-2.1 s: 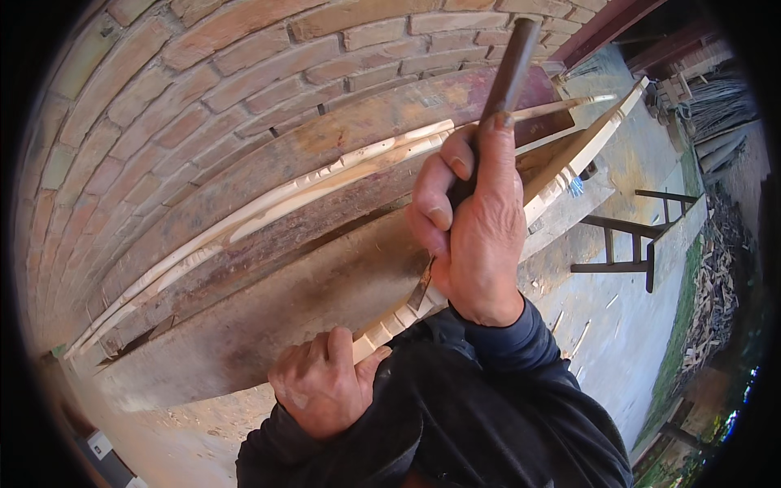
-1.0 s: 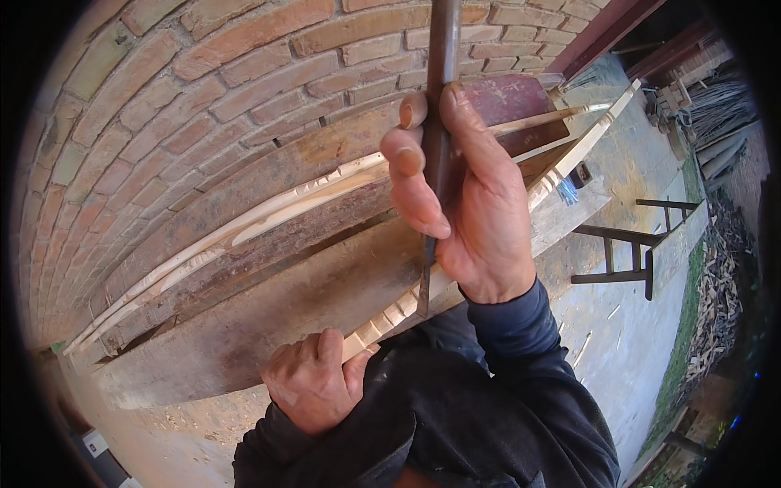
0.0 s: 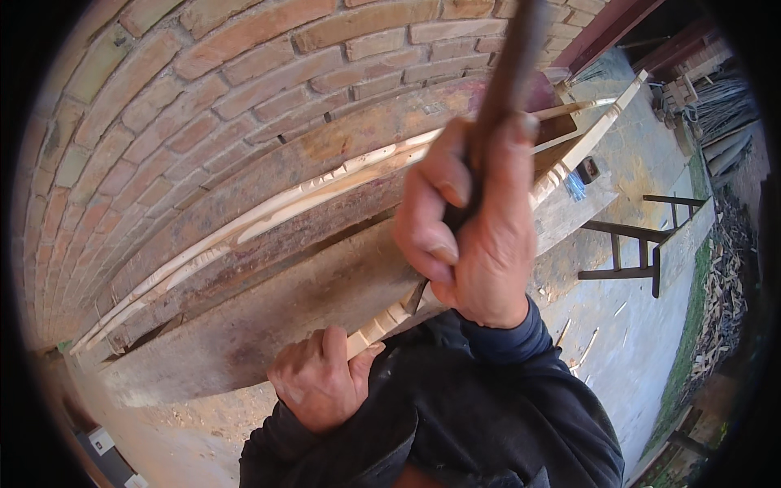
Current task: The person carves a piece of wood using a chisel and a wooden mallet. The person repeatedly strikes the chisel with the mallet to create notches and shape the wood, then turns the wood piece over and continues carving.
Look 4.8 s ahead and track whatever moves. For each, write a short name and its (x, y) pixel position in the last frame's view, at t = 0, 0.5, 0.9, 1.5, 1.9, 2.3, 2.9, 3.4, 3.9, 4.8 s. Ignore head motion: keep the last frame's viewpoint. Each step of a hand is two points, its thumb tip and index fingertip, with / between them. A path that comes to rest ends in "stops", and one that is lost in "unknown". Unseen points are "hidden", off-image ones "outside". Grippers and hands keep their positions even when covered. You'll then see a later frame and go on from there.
chisel with dark wooden handle: (473, 177) (547, 180) (452, 170) (448, 167) (420, 173) (431, 183) (445, 177) (432, 176) (441, 183) (616, 228)
long pale notched wooden board: (425, 293) (465, 250) (438, 282) (437, 280) (429, 287) (418, 300) (431, 284) (429, 283) (425, 290) (469, 225)
left hand: (383, 345)/(337, 352) (384, 344)/(339, 351) (382, 345)/(341, 352) (382, 345)/(340, 351) (388, 346)/(341, 354) (390, 345)/(341, 353) (383, 344)/(338, 351) (381, 341)/(338, 350) (386, 343)/(341, 350) (365, 336)/(331, 336)
right hand: (535, 108)/(443, 190) (609, 114)/(551, 155) (503, 96)/(446, 142) (499, 91)/(441, 144) (464, 80)/(409, 153) (477, 91)/(416, 169) (501, 85)/(436, 153) (482, 80)/(425, 150) (491, 89)/(428, 167) (655, 199)/(610, 233)

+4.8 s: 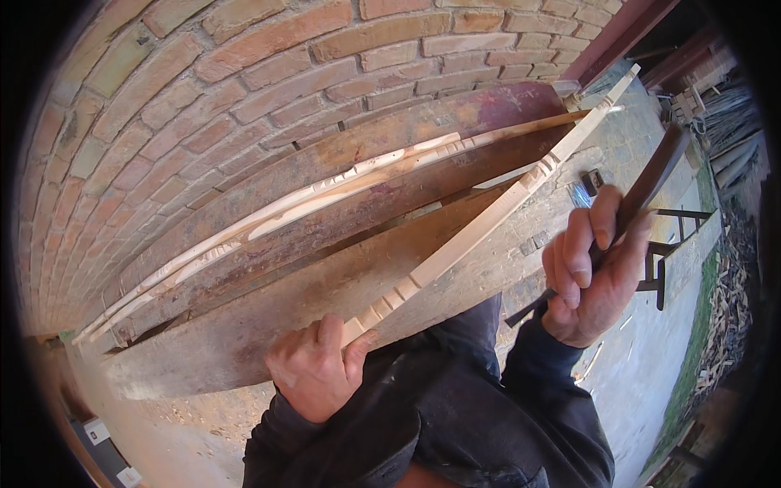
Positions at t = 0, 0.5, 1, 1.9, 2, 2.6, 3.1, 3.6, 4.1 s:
chisel with dark wooden handle: (614, 232) (586, 205) (593, 180) (606, 223) (604, 227) hidden hidden (267, 313) (292, 350)
long pale notched wooden board: (473, 232) (491, 238) (498, 241) (512, 248) (504, 257) (725, 249) (461, 328) (293, 426) (338, 372)
left hand: (369, 337)/(336, 336) (381, 346)/(342, 350) (382, 349)/(343, 353) (376, 355)/(343, 347) (368, 357)/(340, 348) (449, 362)/(414, 300) (418, 310)/(368, 229) (359, 314)/(350, 275) (407, 335)/(420, 328)
right hand: (652, 203)/(608, 237) (587, 168)/(572, 180) (578, 152)/(572, 173) (599, 204)/(592, 214) (596, 208)/(590, 215) unknown

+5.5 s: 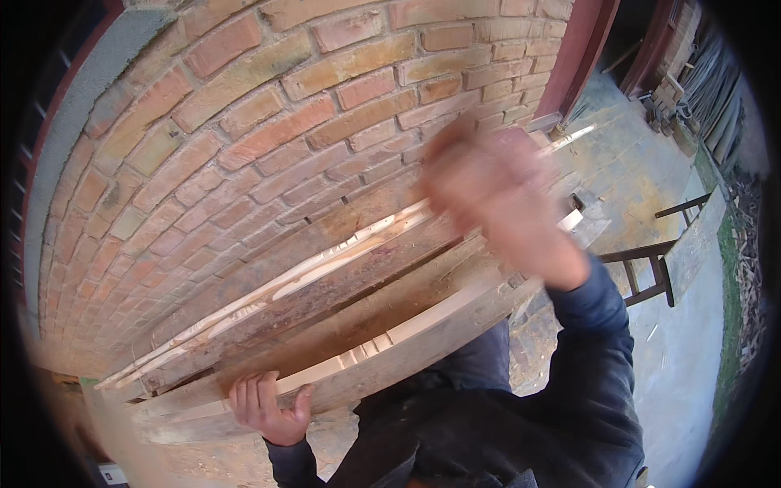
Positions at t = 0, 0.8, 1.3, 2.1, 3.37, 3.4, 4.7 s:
chisel with dark wooden handle: (470, 165) (619, 177) (604, 181) (542, 191) (509, 177) (510, 177) (522, 168)
long pale notched wooden board: (293, 372) (419, 322) (418, 325) (428, 325) stops
left hand: (312, 383)/(273, 375) (386, 356)/(356, 338) (401, 353)/(383, 334) (416, 345)/(416, 315) (418, 351)/(416, 327) (418, 351)/(416, 327) (426, 336)/(415, 327)
right hand: (448, 189)/(426, 174) (622, 161)/(612, 171) (637, 145)/(603, 146) (559, 156)/(534, 159) (529, 140)/(506, 163) (529, 139)/(506, 163) (544, 133)/(516, 162)

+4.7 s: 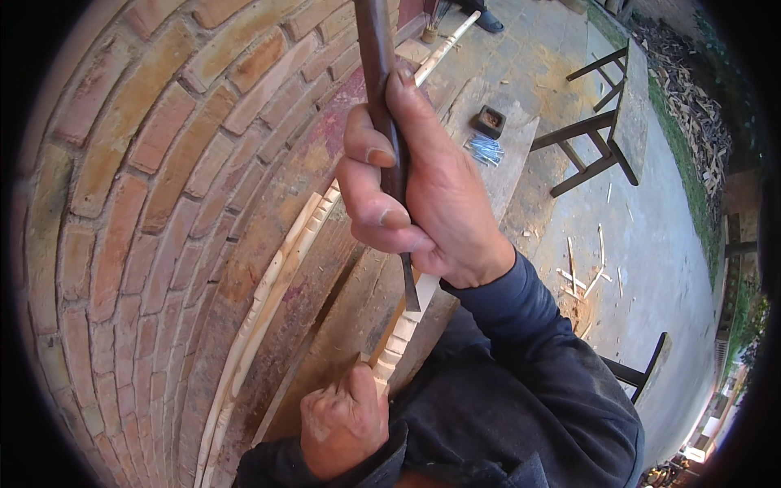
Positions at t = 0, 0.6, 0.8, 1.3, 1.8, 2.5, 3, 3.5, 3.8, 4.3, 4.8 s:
chisel with dark wooden handle: (392, 159) (372, 169) (361, 176) (413, 182) (402, 171) (358, 184) (512, 217) (579, 168) (597, 112) (547, 87) (604, 103)
long pale notched wooden board: (383, 368) (384, 368) (384, 368) (383, 370) (379, 368) (376, 367) (371, 365) (376, 362) (417, 356) (420, 334) (431, 331)
left hand: (383, 383)/(367, 386) (383, 389)/(365, 381) (382, 381)/(366, 386) (382, 382)/(366, 387) (378, 390)/(363, 377) (379, 384)/(360, 385) (375, 387)/(358, 377) (382, 383)/(361, 376) (427, 375)/(404, 370) (417, 358)/(404, 359) (428, 355)/(414, 349)
right hand: (408, 76)/(377, 157) (387, 78)/(360, 179) (381, 72)/(351, 200) (451, 94)/(401, 211) (436, 73)/(384, 191) (372, 91)/(376, 238) (577, 208)/(440, 273) (625, 137)/(584, 166) (639, 88)/(608, 106) (568, 54)/(545, 77) (653, 61)/(591, 64)

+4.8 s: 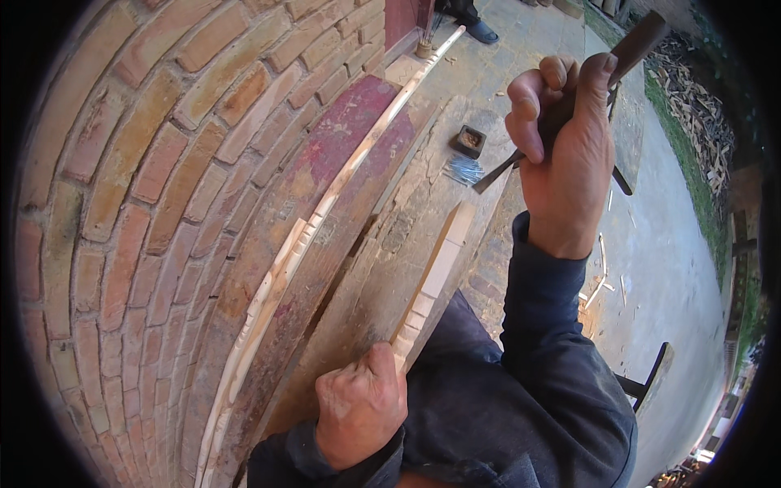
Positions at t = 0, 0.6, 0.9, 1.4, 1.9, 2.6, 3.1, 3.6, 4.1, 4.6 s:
chisel with dark wooden handle: (555, 120) (360, 181) (366, 178) (360, 177) (347, 182) (359, 176) (367, 186) (398, 174) (376, 178) (354, 181)
right hand: (610, 63)/(540, 78) (362, 109)/(325, 165) (368, 107)/(343, 172) (363, 106)/(343, 170) (340, 108)/(333, 183) (365, 106)/(347, 184) (380, 115)/(353, 198) (425, 93)/(384, 179) (396, 103)/(364, 191) (365, 112)/(357, 212)

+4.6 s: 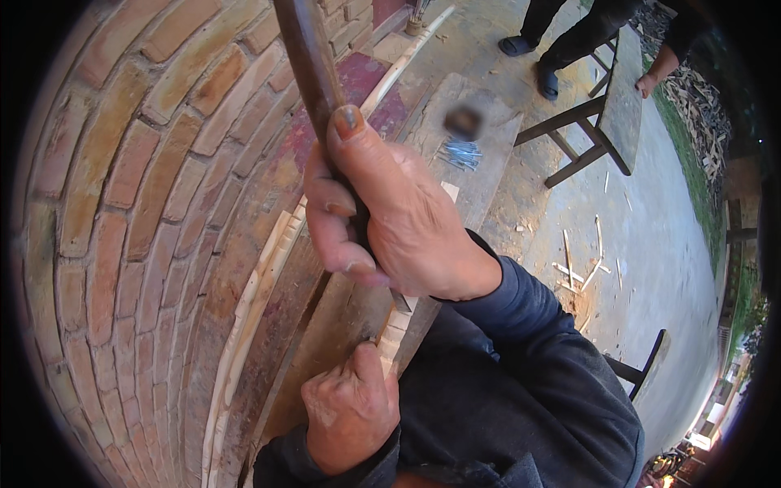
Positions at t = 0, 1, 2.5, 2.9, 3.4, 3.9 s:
chisel with dark wooden handle: (343, 177) (438, 181) (568, 86) (525, 67) (547, 88) (407, 138)
long pale notched wooden board: (387, 349) (374, 348) (379, 337) (374, 338) (342, 351) (395, 347)
left hand: (391, 371)/(372, 365) (377, 369)/(363, 363) (387, 366)/(364, 361) (381, 366)/(361, 364) (360, 383)/(340, 360) (407, 365)/(385, 347)
right hand: (355, 90)/(347, 214) (517, 88)/(420, 210) (582, 53)/(562, 70) (524, 36)/(505, 63) (605, 41)/(538, 61) (439, 47)/(366, 97)

